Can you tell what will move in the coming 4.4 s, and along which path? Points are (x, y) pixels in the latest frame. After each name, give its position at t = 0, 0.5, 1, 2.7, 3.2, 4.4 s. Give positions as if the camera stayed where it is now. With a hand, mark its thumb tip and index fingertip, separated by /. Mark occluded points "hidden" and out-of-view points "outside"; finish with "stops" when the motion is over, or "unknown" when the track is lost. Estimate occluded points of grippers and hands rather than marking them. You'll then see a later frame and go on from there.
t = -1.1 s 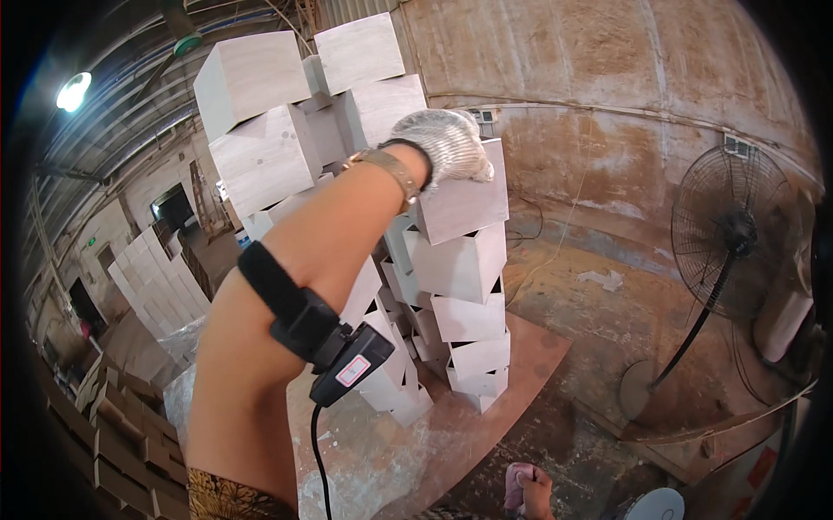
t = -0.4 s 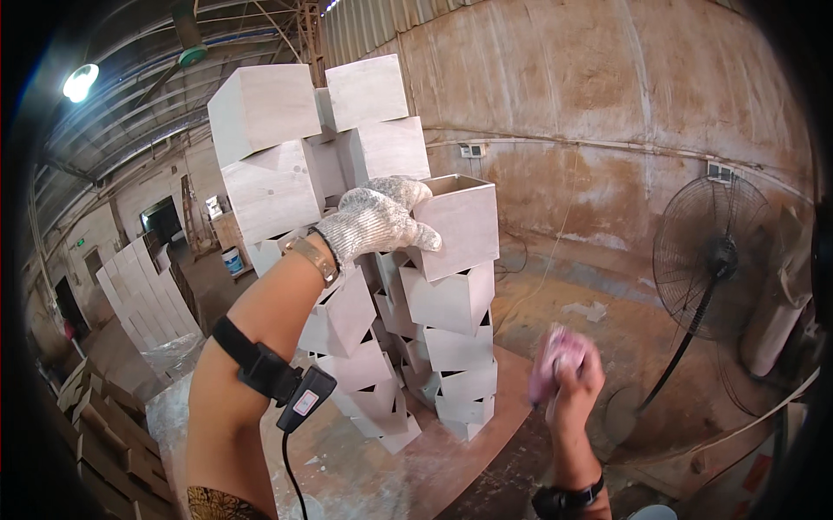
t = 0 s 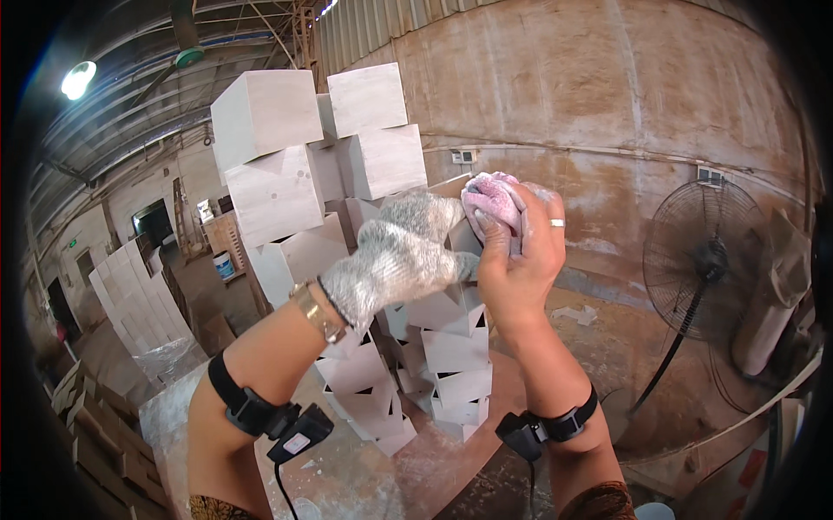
white-painted open wooden box: (461, 242) (473, 261) (483, 273) (449, 233) (444, 233) hidden
pink cloth: (495, 207) (590, 220) (604, 230) (565, 415) (500, 470) outside
left hand: (468, 265)/(449, 226) (452, 308)/(436, 269) (428, 333)/(441, 319) (435, 245)/(424, 212) (401, 320)/(398, 273) unknown
right hand: (505, 222)/(514, 181) (596, 208)/(601, 184) (602, 219)/(612, 189) (570, 401)/(570, 390) (514, 451)/(497, 451) outside

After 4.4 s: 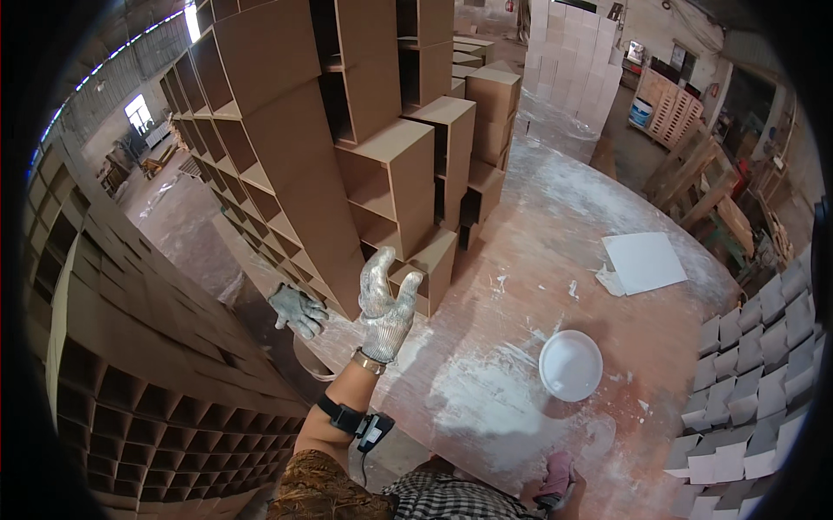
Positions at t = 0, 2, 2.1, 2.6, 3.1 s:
pink cloth: (556, 476) (571, 454) (573, 454) (583, 427) (574, 378)
unpainted brown wooden box: (431, 266) (521, 370) (517, 391) (494, 425) (491, 430)
left hand: (415, 276)/(390, 253) (479, 350)/(488, 346) (479, 369)/(490, 365) (459, 409)/(470, 407) (465, 405)/(469, 404)
right hand: (573, 463)/(558, 462) (592, 441)/(579, 434) (592, 441)/(580, 434) (584, 420)/(586, 407) (571, 383)/(575, 380)

